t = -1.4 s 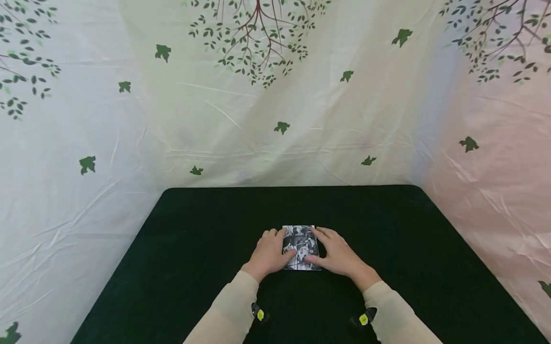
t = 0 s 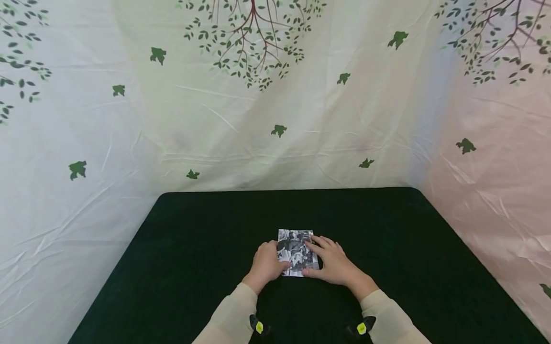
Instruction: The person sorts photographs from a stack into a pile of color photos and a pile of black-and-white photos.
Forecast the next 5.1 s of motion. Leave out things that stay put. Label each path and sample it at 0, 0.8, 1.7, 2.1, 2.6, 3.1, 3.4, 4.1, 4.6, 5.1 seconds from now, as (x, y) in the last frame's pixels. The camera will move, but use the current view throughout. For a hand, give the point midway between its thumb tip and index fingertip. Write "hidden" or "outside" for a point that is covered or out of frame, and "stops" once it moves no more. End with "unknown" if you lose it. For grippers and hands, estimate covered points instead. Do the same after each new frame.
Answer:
black-and-white photo of a busy scene: (296, 252) (298, 250) (298, 247) (278, 251) (245, 261) (238, 263) (237, 263) stops
left hand: (285, 254) (280, 243) (280, 242) (260, 247) (230, 259) (223, 261) stops

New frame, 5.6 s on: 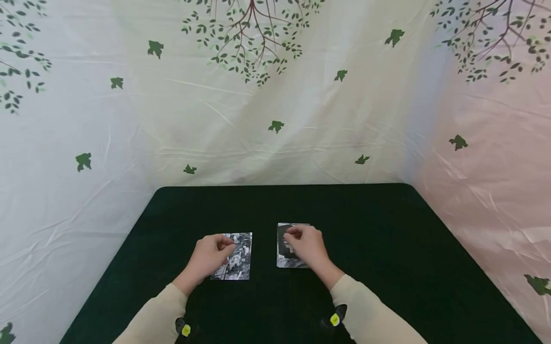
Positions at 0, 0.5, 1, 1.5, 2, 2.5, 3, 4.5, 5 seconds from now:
left hand: (235, 246) (276, 241) (281, 245) (284, 249) (285, 250) (285, 250) (285, 251) (283, 239) (281, 235)
right hand: (286, 233) (316, 235) (312, 241) (312, 244) (312, 246) (312, 247) (312, 247) (313, 239) (314, 234)

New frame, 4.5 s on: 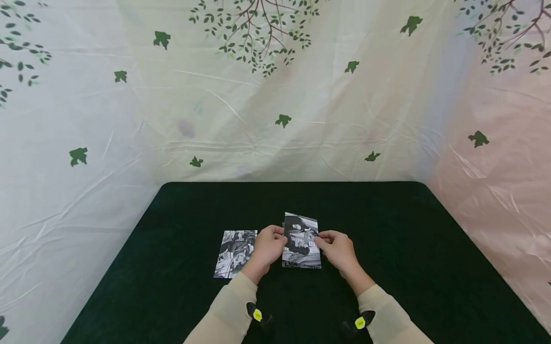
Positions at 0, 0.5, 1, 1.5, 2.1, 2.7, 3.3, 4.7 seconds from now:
black-and-white photo of a person in a dark hat: (301, 240) (301, 237) (295, 241) (267, 250) (239, 255) stops
left hand: (286, 235) (285, 231) (278, 237) (249, 246) (222, 252) stops
right hand: (317, 236) (319, 231) (313, 236) (285, 244) (257, 250) (252, 252) stops

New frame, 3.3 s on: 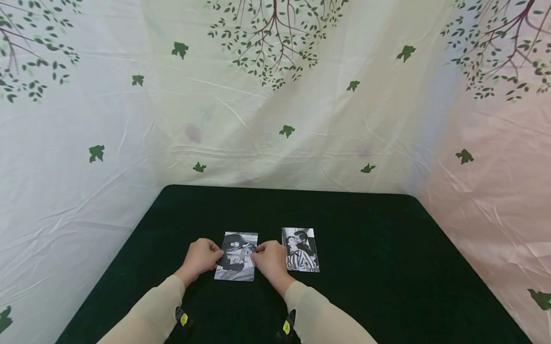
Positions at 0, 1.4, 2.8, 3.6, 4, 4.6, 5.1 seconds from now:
left hand: (223, 254) (223, 254) (284, 243) (289, 250) stops
right hand: (254, 252) (255, 252) (317, 240) (316, 246) stops

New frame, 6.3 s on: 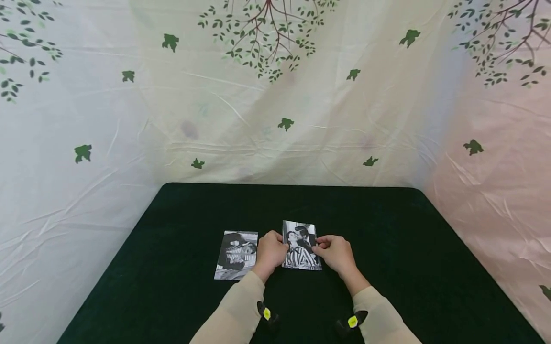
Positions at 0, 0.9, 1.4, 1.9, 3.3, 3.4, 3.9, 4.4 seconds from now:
black-and-white photo of a couple with striped clothing: (301, 246) (304, 240) (305, 235) (294, 236) (236, 251) stops
left hand: (286, 242) (290, 235) (289, 231) (279, 230) (220, 249) (220, 250) stops
right hand: (316, 244) (320, 237) (322, 230) (312, 233) (253, 247) (253, 248) stops

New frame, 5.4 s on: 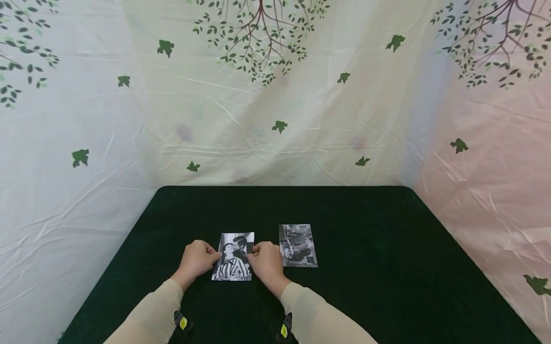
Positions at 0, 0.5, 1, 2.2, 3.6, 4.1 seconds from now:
dark gray black-and-white photo: (298, 246) (298, 246) (298, 246) (298, 246) (277, 246) (278, 245)
left hand: (220, 257) (220, 257) (220, 257) (285, 244) stops
right hand: (251, 252) (251, 252) (251, 252) (310, 240) stops

